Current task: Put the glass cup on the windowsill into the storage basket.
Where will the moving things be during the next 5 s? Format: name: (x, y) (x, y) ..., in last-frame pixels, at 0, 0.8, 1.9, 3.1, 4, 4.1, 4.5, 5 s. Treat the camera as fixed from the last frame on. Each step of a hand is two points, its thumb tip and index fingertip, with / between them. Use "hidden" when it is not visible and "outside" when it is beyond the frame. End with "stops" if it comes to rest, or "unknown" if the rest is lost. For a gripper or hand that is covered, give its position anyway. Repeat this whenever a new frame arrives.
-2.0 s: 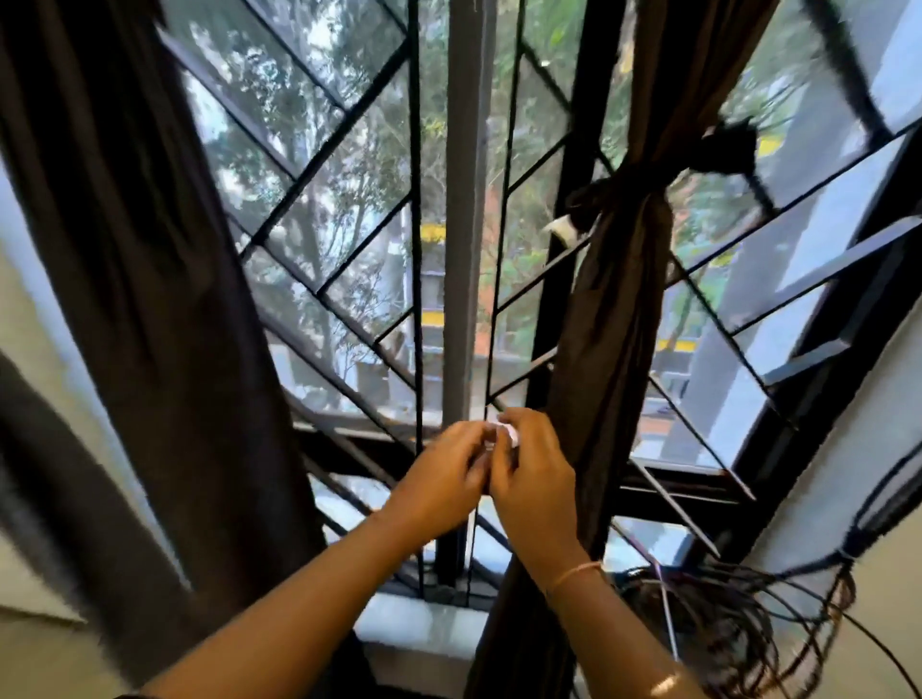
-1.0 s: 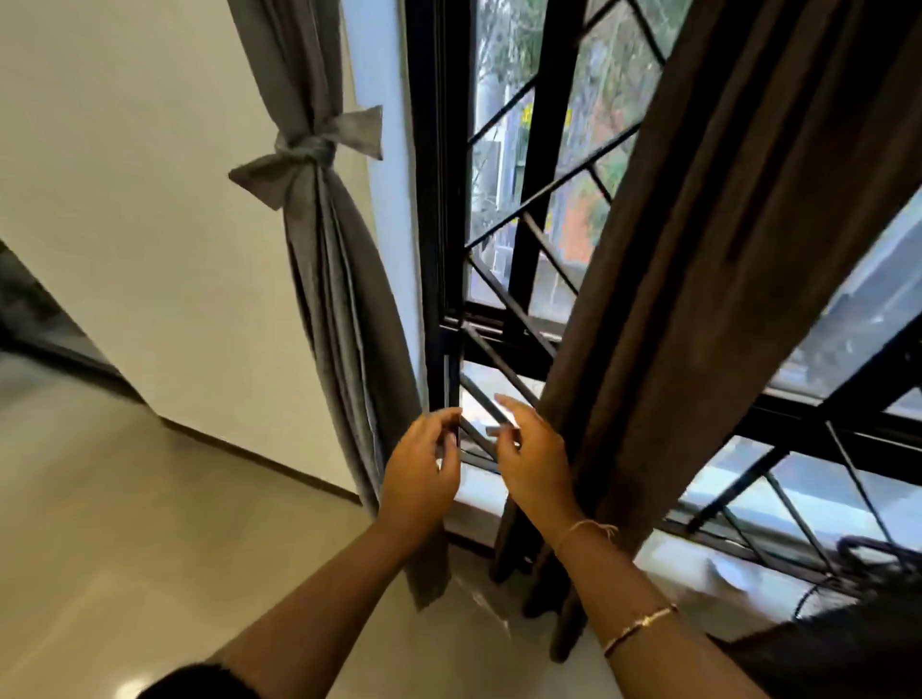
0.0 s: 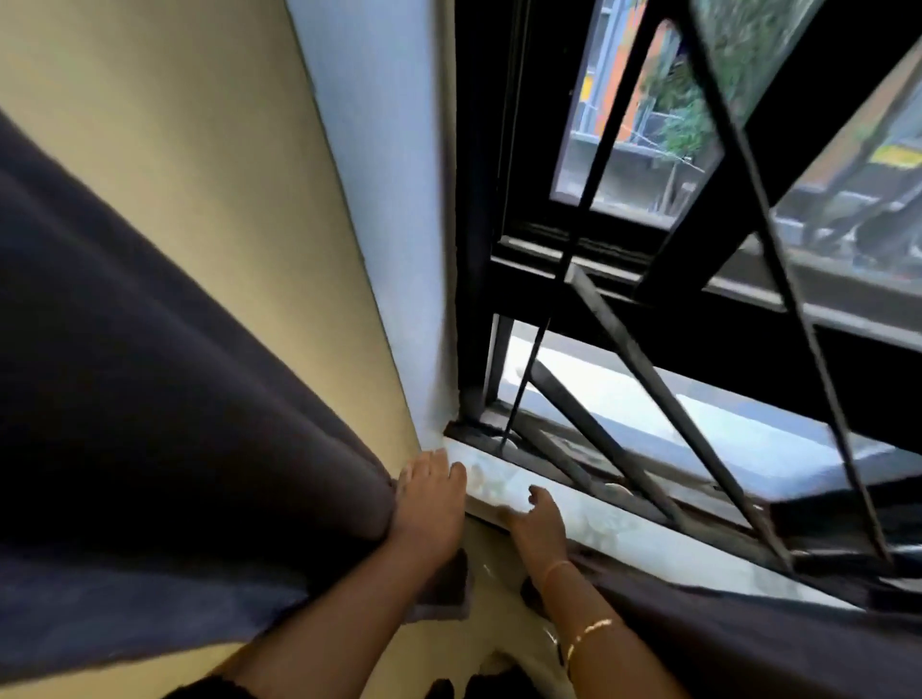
clear glass cup: (483, 476) (492, 457) (525, 646) hidden outside outside outside hidden
loose dark brown curtain: (778, 641) (667, 616) outside (576, 542) stops
left hand: (450, 486)/(456, 458) (461, 443)/(481, 416) (452, 568)/(483, 485) unknown
right hand: (500, 507)/(528, 485) (469, 459)/(506, 464) (470, 654)/(537, 567) unknown

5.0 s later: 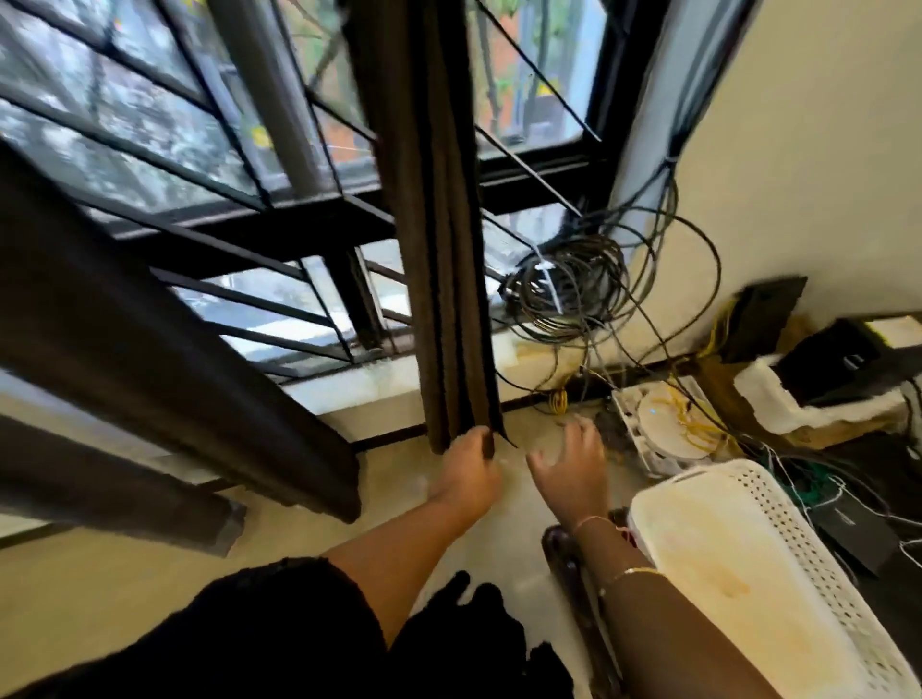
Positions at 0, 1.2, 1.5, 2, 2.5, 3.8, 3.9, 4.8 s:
clear glass cup: hidden hidden (253, 393) (253, 393) (253, 393) (286, 403) (301, 401) (573, 497)
loose dark brown curtain: (144, 346) outside outside (19, 536) (105, 513) (89, 461) (107, 448) (314, 458)
left hand: (492, 455)/(486, 424) (156, 308)/(152, 283) (116, 371)/(57, 363) (178, 424)/(164, 426) (226, 398)/(218, 392) (252, 411)/(249, 383) (266, 409)/(262, 381) (529, 504)/(531, 474)
right hand: (535, 451)/(563, 425) (163, 411)/(161, 408) (211, 400)/(208, 399) (257, 410)/(273, 387) (249, 412)/(288, 386) (282, 428)/(306, 402) (297, 427)/(321, 402) (548, 516)/(586, 489)

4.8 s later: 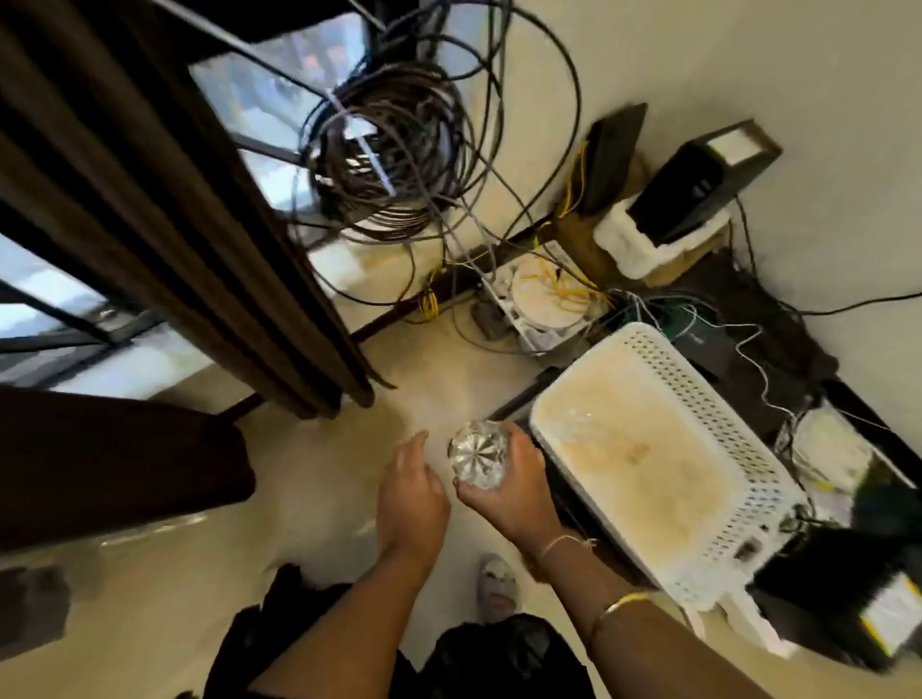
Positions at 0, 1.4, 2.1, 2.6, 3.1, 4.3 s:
clear glass cup: (478, 453) (640, 378) hidden hidden hidden hidden
left hand: (426, 468)/(419, 427) (583, 470)/(554, 425) (485, 418)/(484, 399) (194, 447)/(206, 422) (40, 432)/(21, 386) (100, 356)/(80, 346)
right hand: (452, 479)/(490, 424) (612, 396)/(657, 362) (547, 376)/(551, 341) (204, 413)/(193, 383) (108, 396)/(119, 350) (149, 353)/(185, 321)

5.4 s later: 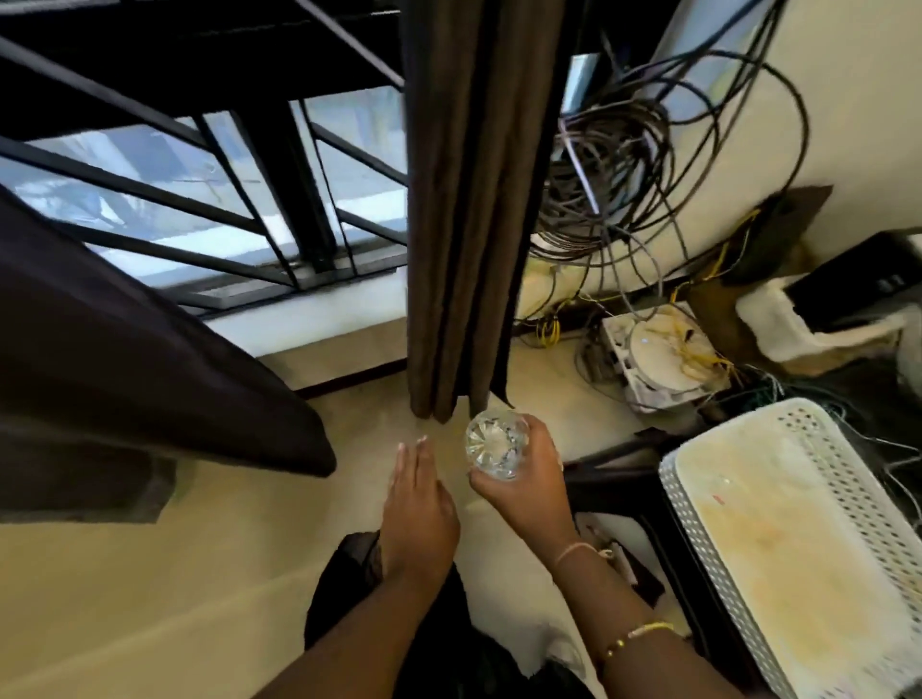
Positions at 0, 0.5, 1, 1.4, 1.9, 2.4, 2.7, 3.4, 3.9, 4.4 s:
clear glass cup: (497, 442) (793, 559) (819, 568) (781, 557) stops
left hand: (434, 479)/(420, 431) (719, 573)/(692, 517) (778, 591)/(749, 533) (756, 582)/(729, 529) (750, 566)/(721, 513) (644, 523)/(620, 474) (508, 483)/(489, 437) (317, 351)/(307, 321) (354, 287)/(335, 261) (336, 273)/(337, 258)
right hand: (465, 471)/(497, 420) (754, 580)/(791, 525) (789, 596)/(822, 544) (758, 589)/(784, 542) (767, 562)/(808, 509) (677, 524)/(678, 468) (538, 464)/(536, 413) (343, 333)/(344, 288) (401, 295)/(425, 274) (395, 285)/(442, 255)

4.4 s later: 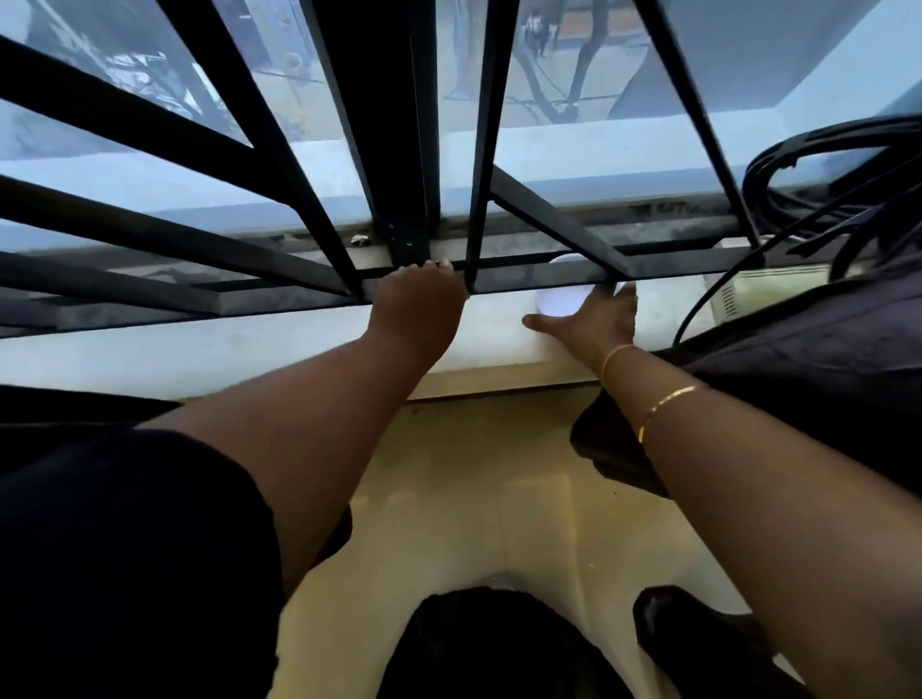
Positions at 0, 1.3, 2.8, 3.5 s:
white plastic cup: (566, 291) outside outside outside
left hand: (429, 280)/(436, 248) outside/(408, 656) outside outside
right hand: (525, 310)/(618, 267) outside/(666, 626) outside outside

